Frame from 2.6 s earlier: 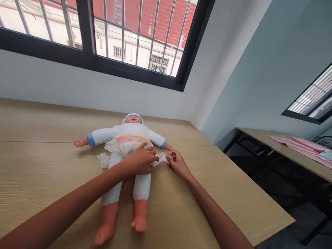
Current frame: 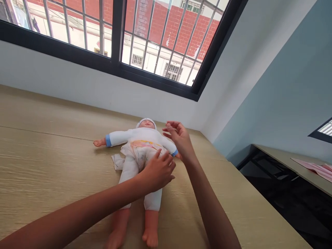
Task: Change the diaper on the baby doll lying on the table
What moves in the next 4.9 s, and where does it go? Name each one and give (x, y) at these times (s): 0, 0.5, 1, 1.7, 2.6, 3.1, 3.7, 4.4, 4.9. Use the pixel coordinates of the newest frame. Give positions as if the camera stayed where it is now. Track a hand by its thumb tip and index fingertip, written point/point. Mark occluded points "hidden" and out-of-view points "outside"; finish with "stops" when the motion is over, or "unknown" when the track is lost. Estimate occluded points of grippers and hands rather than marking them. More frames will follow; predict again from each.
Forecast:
white diaper with colorful waistband: (142, 152) (143, 155) (144, 154) (143, 156) (146, 156) stops
left hand: (173, 177)/(173, 166) (137, 145)/(134, 143) (127, 150)/(127, 147) (128, 159)/(127, 158) (135, 138)/(128, 143) (152, 146)/(148, 146) (148, 148)/(148, 145) (147, 147)/(144, 144) (145, 148)/(142, 147)
right hand: (166, 124)/(167, 125) (171, 127)/(171, 130) (113, 169)/(116, 167) (135, 146)/(140, 146) (137, 144)/(138, 139) (148, 150)/(150, 148) (165, 147)/(164, 140) (156, 148)/(157, 146) (154, 148)/(155, 147)

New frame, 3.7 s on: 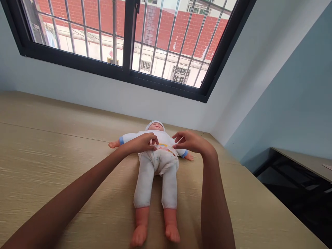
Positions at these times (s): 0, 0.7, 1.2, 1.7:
right hand: (173, 148)/(173, 141) (165, 149)/(165, 148) (163, 149)/(164, 149) (162, 147)/(163, 148)

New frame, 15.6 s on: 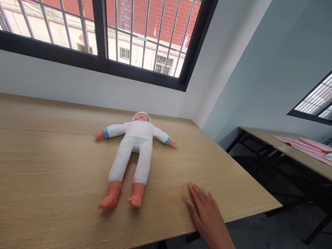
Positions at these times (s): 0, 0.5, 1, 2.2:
baby doll in white outfit: (138, 138) (138, 138) (138, 138) (134, 123)
white diaper with colorful waistband: hidden hidden (153, 230) (204, 117)
right hand: (187, 203)/(188, 188) (195, 200)/(196, 182) (158, 236)/(160, 237) (218, 95)/(211, 104)

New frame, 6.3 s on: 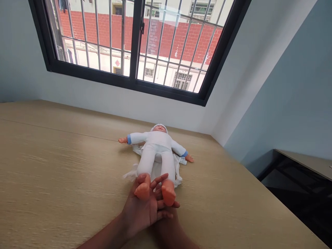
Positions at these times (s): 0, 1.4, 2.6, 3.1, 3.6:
white diaper with colorful waistband: hidden (150, 183) (160, 146) (159, 148) (159, 150)
left hand: (149, 175)/(167, 176) (137, 172)/(141, 171) (154, 138)/(155, 139) (147, 136)/(147, 139) (149, 140)/(149, 141)

